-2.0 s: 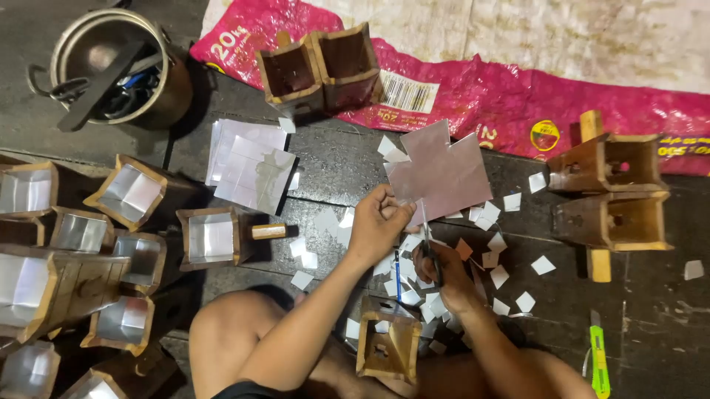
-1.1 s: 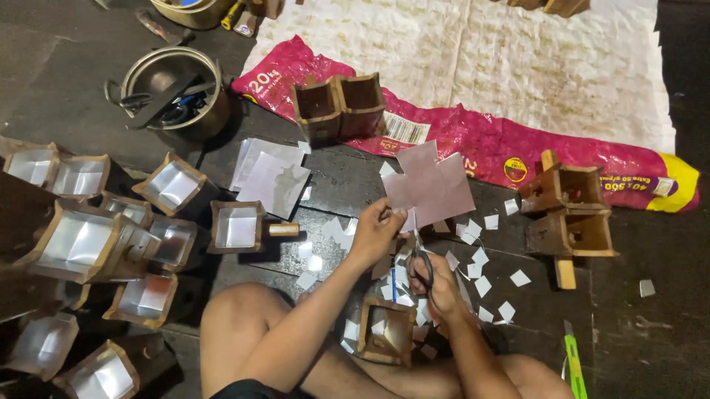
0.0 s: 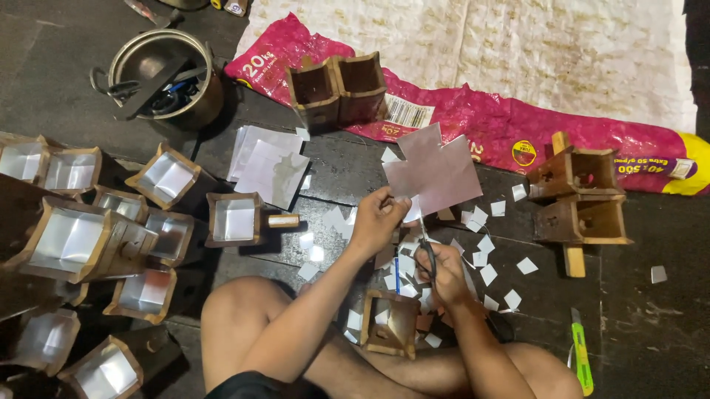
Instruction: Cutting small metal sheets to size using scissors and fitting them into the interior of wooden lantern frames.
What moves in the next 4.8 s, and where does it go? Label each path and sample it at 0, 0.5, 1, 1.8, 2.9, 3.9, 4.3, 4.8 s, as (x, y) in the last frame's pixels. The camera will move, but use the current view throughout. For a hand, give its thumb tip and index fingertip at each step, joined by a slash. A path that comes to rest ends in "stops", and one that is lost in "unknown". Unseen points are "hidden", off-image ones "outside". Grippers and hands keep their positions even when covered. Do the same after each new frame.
cross-shaped metal sheet: (433, 174) (435, 174) (435, 175) (437, 307) (435, 308) (447, 278) (377, 272) (392, 291)
black-handled scissors: (425, 242) (427, 241) (426, 243) (501, 304) (485, 316) (513, 310) (427, 390) outside
left hand: (408, 202)/(409, 197) (409, 204)/(410, 199) (408, 204)/(406, 208) (400, 330)/(397, 325) (392, 316)/(393, 311) (412, 317)/(413, 320) (384, 325)/(382, 309) (390, 346)/(394, 337)
right hand: (420, 247)/(423, 268) (422, 247)/(423, 266) (418, 248)/(425, 270) (472, 323)/(529, 307) (463, 329)/(475, 315) (465, 317)/(521, 317) outside outside

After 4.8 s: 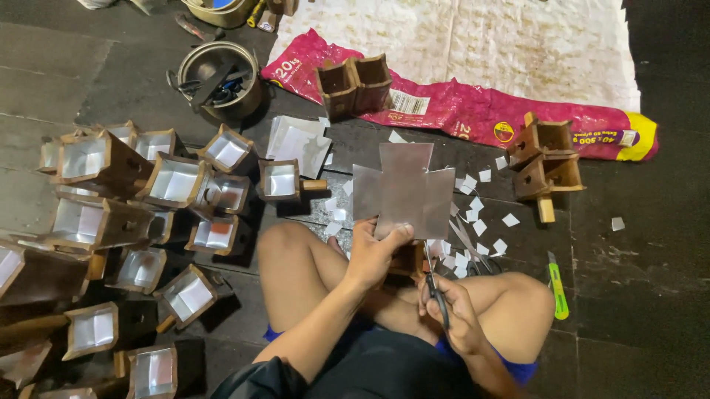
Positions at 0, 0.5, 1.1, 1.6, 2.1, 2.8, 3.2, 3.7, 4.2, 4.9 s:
cross-shaped metal sheet: (404, 194) (417, 202) (417, 205) (416, 205) (414, 207) (413, 205) (416, 199) (424, 204) stops
left hand: (405, 231)/(407, 229) (416, 241)/(409, 232) (421, 240)/(416, 246) (420, 242)/(416, 246) (419, 244)/(417, 244) (412, 245)/(402, 234) (386, 228)/(357, 195) (403, 238)/(400, 219) (408, 240)/(404, 222) (408, 241)/(403, 225)
right hand: (426, 303)/(425, 303) (431, 290)/(425, 293) (433, 288)/(424, 296) (430, 292)/(423, 296) (431, 291)/(427, 296) (426, 289)/(424, 298) (432, 304)/(422, 312) (430, 294)/(423, 302) (424, 297)/(420, 305) (423, 301)/(421, 308)

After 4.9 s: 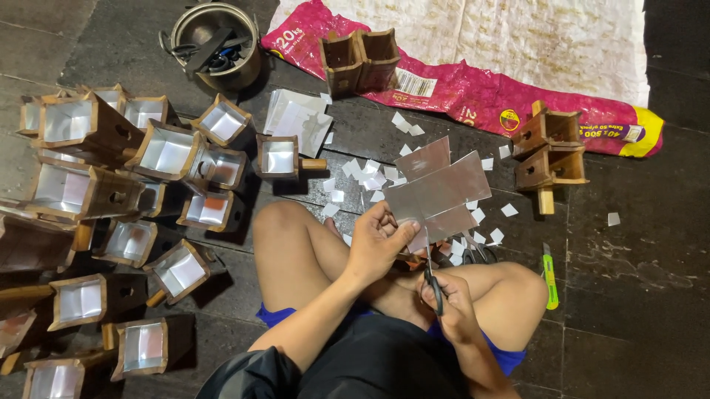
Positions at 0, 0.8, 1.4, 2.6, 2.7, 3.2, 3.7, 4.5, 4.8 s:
cross-shaped metal sheet: (437, 191) (442, 196) (442, 199) (383, 186) (381, 183) (370, 189) (399, 228) (354, 215) (349, 217)
black-handled scissors: (432, 275) (433, 269) (432, 271) (463, 224) (464, 219) (458, 213) (460, 223) stops
left hand: (414, 230)/(409, 213) (418, 234)/(413, 221) (419, 237)/(416, 221) (386, 200)/(377, 195) (391, 203)/(380, 200) (373, 211)/(354, 196) (393, 240)/(381, 225) (349, 229)/(335, 227) (342, 226)/(329, 231)
right hand: (423, 291)/(420, 298) (430, 286)/(425, 295) (426, 288)/(425, 300) (464, 241)/(477, 243) (462, 239)/(469, 234) (451, 221)/(459, 222) (403, 259)/(401, 259) (406, 241)/(409, 231) (412, 219)/(404, 211)

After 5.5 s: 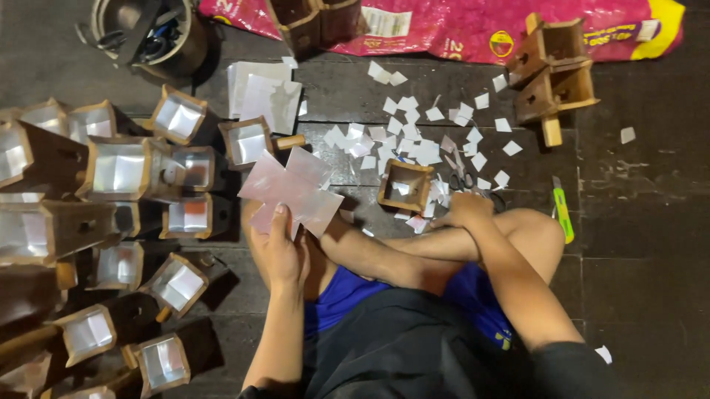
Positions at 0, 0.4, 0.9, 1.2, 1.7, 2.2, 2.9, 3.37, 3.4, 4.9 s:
cross-shaped metal sheet: (291, 192) (292, 195) (299, 207) (318, 201) (400, 195) (390, 214) (363, 220) (350, 225) (350, 225) (358, 227)
small brown square template: hidden hidden hidden (453, 189) (428, 201) (393, 216) (360, 223) (350, 228) (349, 228) (368, 231)
left hand: (282, 200)/(270, 205) (283, 202)/(271, 206) (306, 221)/(283, 208) (314, 214)/(302, 209) (377, 213)/(371, 229) (365, 221)/(364, 217) (348, 238)/(342, 223) (339, 236)/(342, 217) (340, 237)/(343, 216) (376, 229)/(357, 243)
right hand: (431, 226)/(457, 212) (430, 224)/(431, 197) (426, 223)/(431, 195) (469, 175)/(465, 166) (373, 257)/(378, 244) (425, 229)/(475, 176) (386, 229)/(386, 203) (372, 238)/(372, 204) (373, 239)/(372, 205) (376, 235)/(382, 249)

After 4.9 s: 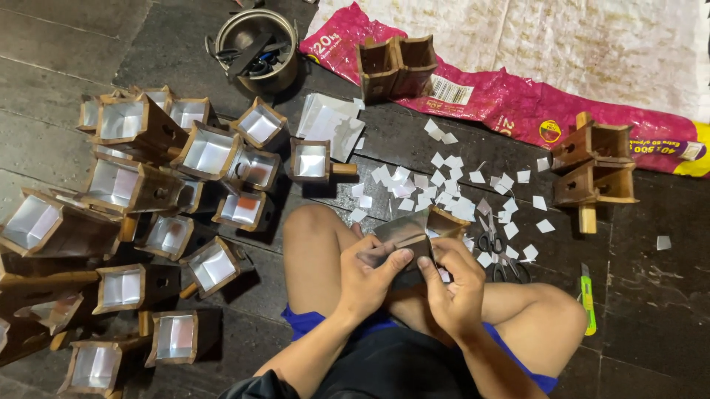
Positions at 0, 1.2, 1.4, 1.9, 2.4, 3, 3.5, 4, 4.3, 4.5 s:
cross-shaped metal sheet: (404, 246) (426, 247) (429, 246) (430, 245) (428, 246) (417, 251) (423, 249) (432, 248) stops
small brown square template: (412, 252) (423, 240) (424, 239) (428, 241) (425, 243) (423, 249) (423, 245) stops
left hand: (419, 252)/(398, 262) (416, 235)/(399, 215) (420, 249)/(401, 220) (423, 248)/(409, 219) (419, 247)/(405, 224) (408, 252)/(401, 229) (417, 256)/(408, 228) (412, 248)/(414, 217) (420, 247)/(407, 228) (425, 253)/(425, 228)
right hand: (419, 254)/(422, 269) (418, 248)/(437, 255) (424, 244)/(447, 261) (427, 243)/(449, 264) (428, 244)/(437, 257) (435, 252)/(442, 263) (433, 242)/(440, 248) (434, 245)/(449, 219) (426, 254)/(446, 234) (427, 255)/(443, 238)

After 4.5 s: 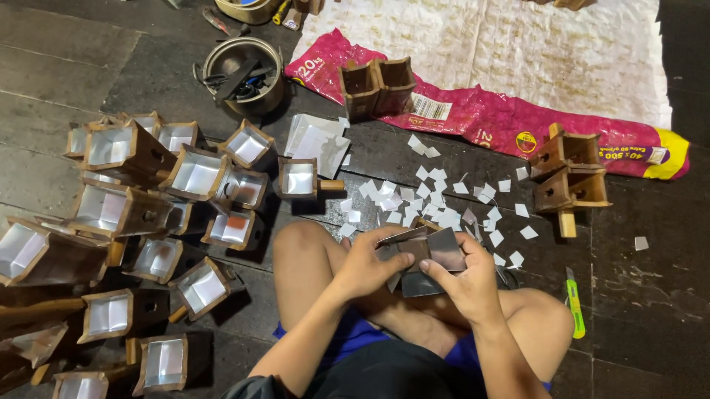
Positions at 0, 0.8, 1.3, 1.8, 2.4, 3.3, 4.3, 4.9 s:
left hand: (414, 261)/(413, 238) (415, 265)/(421, 251) (405, 255)/(399, 245) (413, 253)/(416, 232) (415, 256)/(418, 231) (412, 256)/(417, 235) (408, 251)/(401, 230) (411, 252)/(410, 227)
right hand: (416, 263)/(430, 246) (420, 267)/(430, 261) (417, 264)/(434, 241) (422, 257)/(437, 241) (420, 257)/(435, 243) (422, 256)/(431, 259) (425, 250)/(439, 241) (426, 249)/(437, 245)

